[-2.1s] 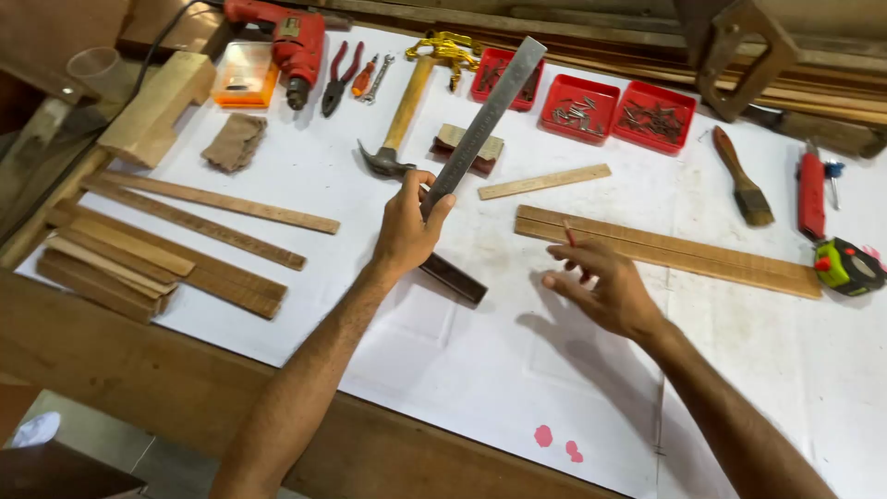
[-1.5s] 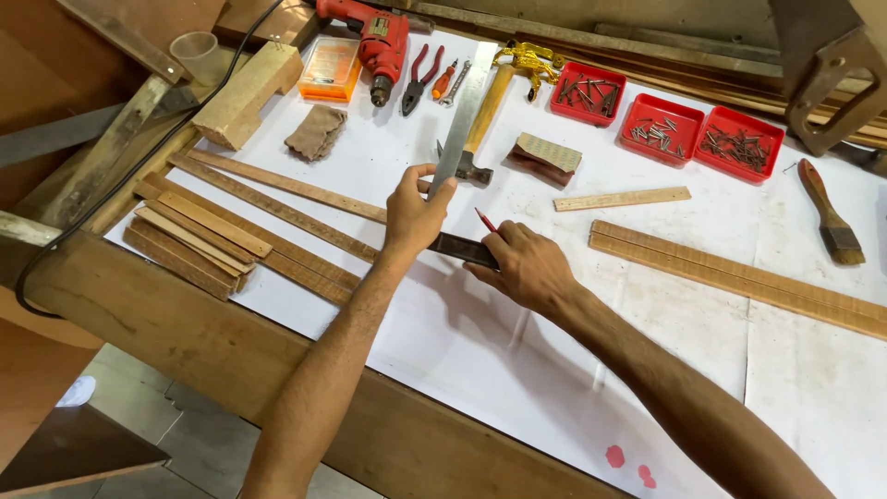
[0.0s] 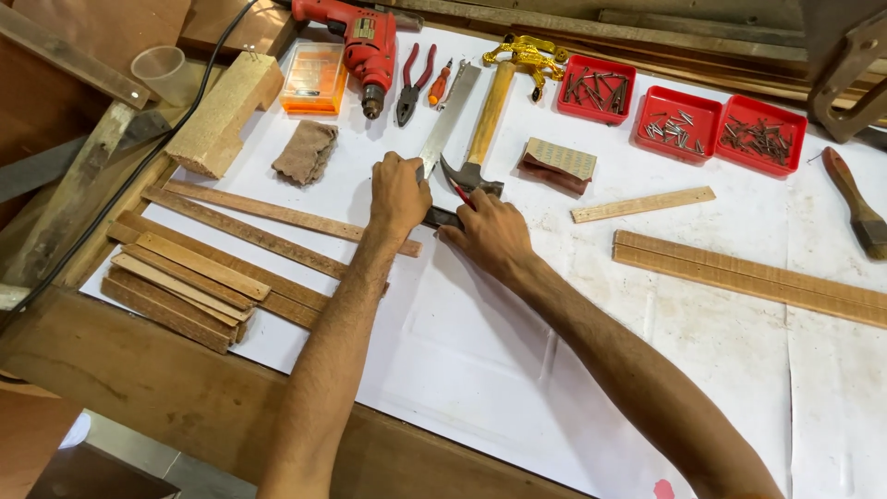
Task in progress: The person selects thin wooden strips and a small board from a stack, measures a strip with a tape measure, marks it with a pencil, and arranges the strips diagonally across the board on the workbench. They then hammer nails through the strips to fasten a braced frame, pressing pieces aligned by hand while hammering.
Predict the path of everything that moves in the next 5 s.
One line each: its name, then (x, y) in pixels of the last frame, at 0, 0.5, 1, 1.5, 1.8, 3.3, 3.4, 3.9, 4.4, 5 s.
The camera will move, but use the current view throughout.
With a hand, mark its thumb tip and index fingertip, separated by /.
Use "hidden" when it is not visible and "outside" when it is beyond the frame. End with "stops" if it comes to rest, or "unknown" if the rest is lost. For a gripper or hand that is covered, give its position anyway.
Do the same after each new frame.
steel try square with black handle: (432, 152) (444, 149) (447, 148) (448, 146) (451, 138) (443, 150) stops
red pencil: (463, 195) (479, 193) (495, 187) (492, 188) (529, 170) hidden hidden hidden hidden hidden
long brown wooden strip: (769, 270) (769, 270) (769, 270) (769, 270) (769, 270) (769, 270) (769, 270) (769, 270) (764, 297) (738, 303)
long brown wooden strip: (769, 287) (769, 287) (769, 287) (769, 287) (769, 287) (769, 287) (769, 287) (769, 287) (766, 312) (748, 321)
left hand: (422, 184)/(417, 160) (437, 186)/(433, 163) (446, 184)/(438, 163) (445, 186)/(438, 163) (464, 179)/(458, 154) (583, 194)/(586, 158) (581, 192)/(585, 158) (661, 258)/(661, 232) (698, 311)/(696, 273) (638, 226)/(629, 204)
right hand: (439, 236)/(469, 224) (455, 232)/(484, 223) (469, 227)/(495, 216) (467, 231)/(492, 219) (521, 202)/(507, 187) (667, 162)/(663, 148) (651, 177)/(647, 160) (735, 244)/(721, 229) (793, 324)/(787, 297) (783, 303)/(779, 288)

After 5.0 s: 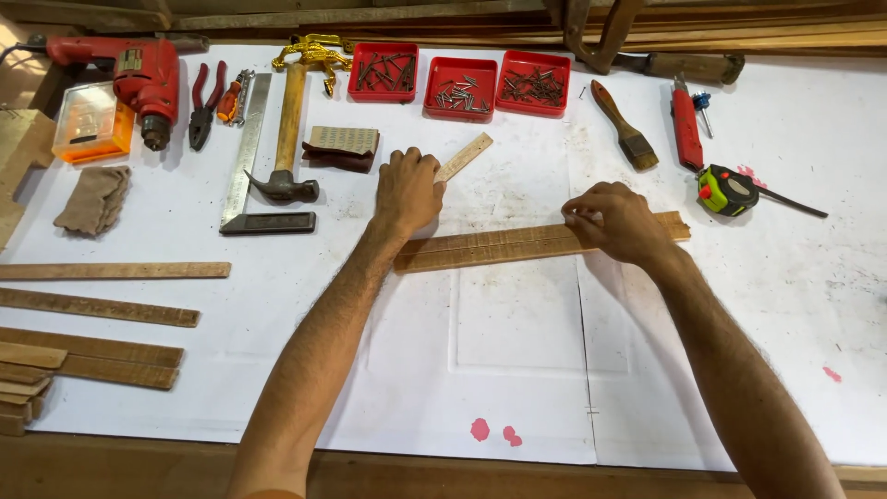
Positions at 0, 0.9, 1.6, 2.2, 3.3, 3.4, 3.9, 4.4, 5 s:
short pale wooden strip: (446, 169) (509, 208) (503, 209) (503, 217) (569, 193) (572, 198) (573, 207) stops
long brown wooden strip: (538, 236) (541, 227) (544, 229) (547, 228) (514, 176) stops
left hand: (442, 189)/(431, 171) (508, 211)/(503, 186) (504, 211)/(498, 178) (520, 210)/(500, 179) (511, 195)/(505, 151) (516, 190)/(510, 160) (516, 187)/(514, 171) stops
right hand: (569, 226)/(567, 213) (563, 229)/(560, 220) (558, 214)/(558, 211) (589, 231)/(581, 218) (618, 215)/(603, 205) (617, 217)/(605, 205) (596, 235)/(599, 218) stops

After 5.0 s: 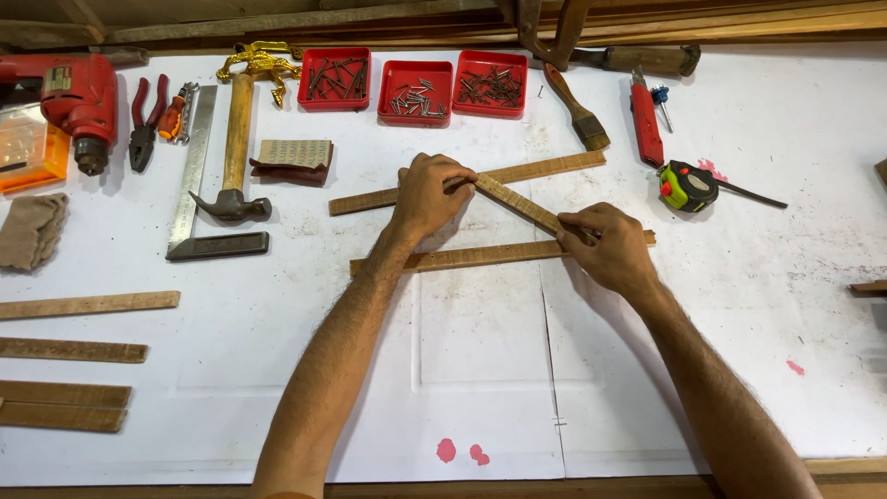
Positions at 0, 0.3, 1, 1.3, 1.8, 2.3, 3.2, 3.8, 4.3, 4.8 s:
left hand: (475, 191)/(473, 183) (474, 191)/(473, 185) (473, 193)/(471, 187) (473, 191)/(470, 187) (472, 189)/(471, 185) (476, 191)/(480, 178) (469, 189)/(479, 175) (477, 177)/(479, 157) (464, 127)/(462, 125) (466, 107)/(461, 105)
right hand: (561, 238)/(562, 221) (562, 238)/(563, 222) (580, 253)/(575, 221) (578, 244)/(572, 228) (580, 245)/(573, 227) (581, 243)/(573, 229) (580, 242)/(574, 228) (579, 211)/(576, 198) (513, 121)/(511, 115) (485, 102)/(483, 94)

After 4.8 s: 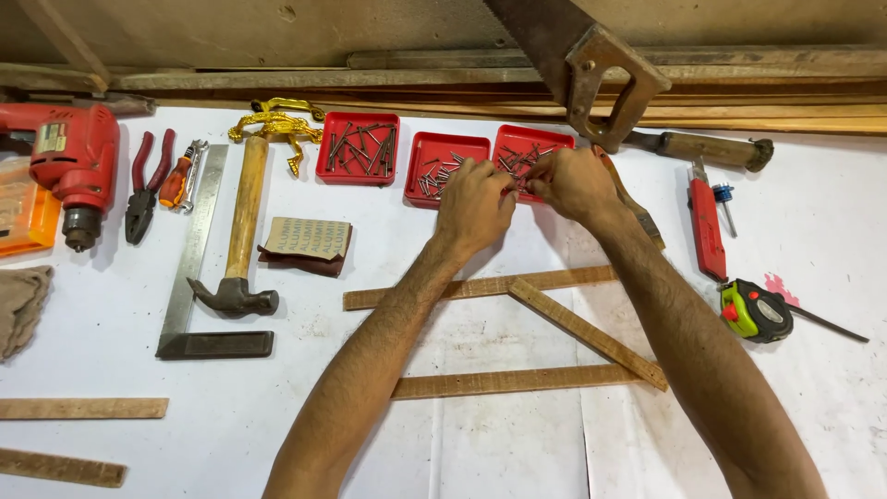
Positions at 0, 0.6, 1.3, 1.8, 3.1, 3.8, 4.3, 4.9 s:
small metal nail: hidden hidden (610, 255) (738, 368) hidden hidden (756, 425) (756, 425)
left hand: (513, 195)/(508, 191) (511, 199)/(506, 187) (606, 280)/(605, 267) (741, 382)/(730, 375) outside outside outside outside
right hand: (534, 185)/(532, 176) (524, 180)/(529, 180) (617, 264)/(618, 258) (760, 368)/(745, 379) outside outside outside outside

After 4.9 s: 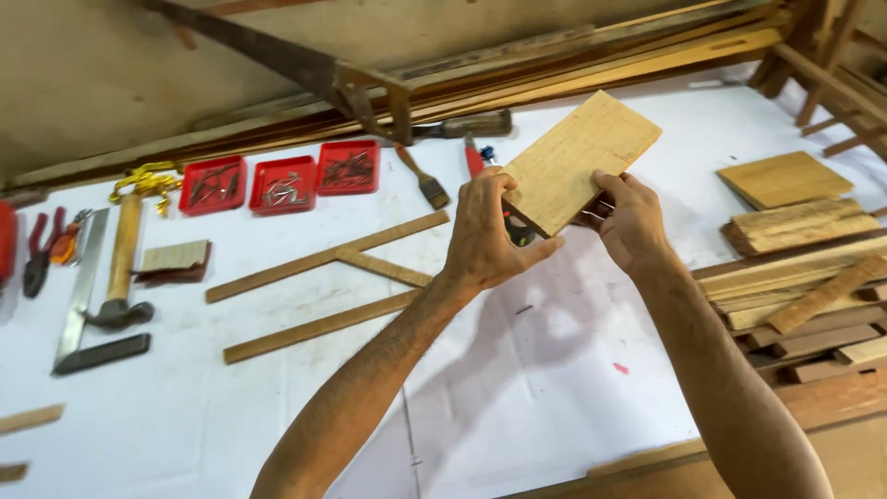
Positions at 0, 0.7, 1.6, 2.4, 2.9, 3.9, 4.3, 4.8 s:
short pale wooden strip: (391, 270) (386, 276) (193, 285) (298, 263) (321, 261) (332, 268) (333, 268) (313, 274)
long brown wooden strip: (330, 255) (343, 260) (137, 331) (255, 304) (277, 303) (281, 282) stops
long brown wooden strip: (353, 317) (353, 317) (353, 317) (353, 317) (358, 377) (377, 317) stops
small pale rectangular board: (579, 162) (426, 263) (328, 217) (300, 307) (286, 310) stops
left hand: (555, 244)/(511, 181) (347, 268)/(335, 260) (123, 338)/(120, 331) (240, 315)/(240, 304) (270, 310)/(268, 300) (291, 282)/(285, 272) (291, 285)/(280, 261) (290, 286)/(285, 264)
right hand: (603, 171)/(587, 173) (456, 250)/(453, 235) (354, 229)/(360, 216) (330, 295)/(344, 285) (396, 333)/(377, 321) (327, 283)/(309, 262) (318, 276)/(316, 263) (317, 281)/(317, 268)

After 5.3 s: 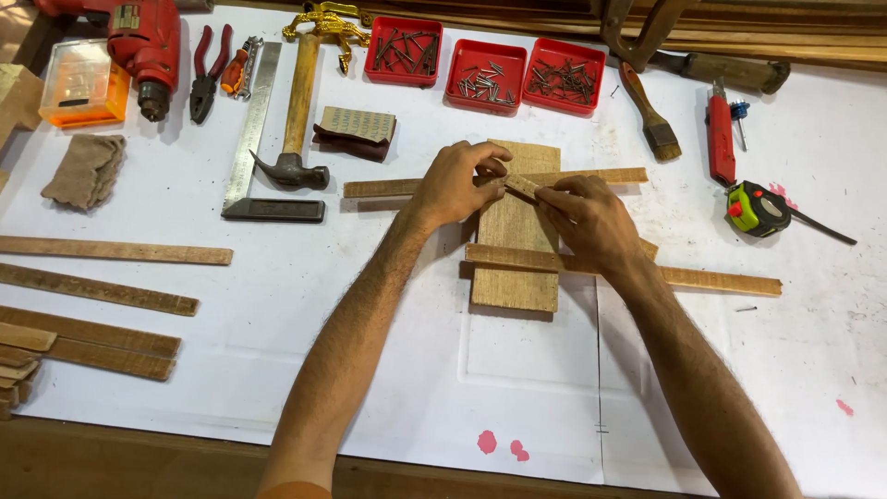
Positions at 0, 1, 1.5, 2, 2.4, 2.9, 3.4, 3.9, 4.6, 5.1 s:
short pale wooden strip: (561, 208) (559, 207) (571, 228) (571, 228) (571, 228) (571, 228) (571, 228) (571, 228) (571, 228) hidden
left hand: (508, 194)/(510, 161) (510, 186)/(507, 177) (523, 140)/(520, 133) (562, 89)/(561, 82) (558, 95)/(557, 80) (562, 86)/(563, 65) (579, 69)/(573, 56) (657, 146)/(648, 141) (433, 188)/(424, 184) (236, 170)/(234, 167)
right hand: (544, 207)/(541, 193) (543, 207)/(541, 193) (569, 156)/(574, 139) (583, 87)/(582, 77) (572, 92)/(578, 82) (573, 89)/(582, 69) (590, 63)/(602, 61) (659, 138)/(654, 148) (496, 194)/(494, 185) (293, 151)/(280, 151)

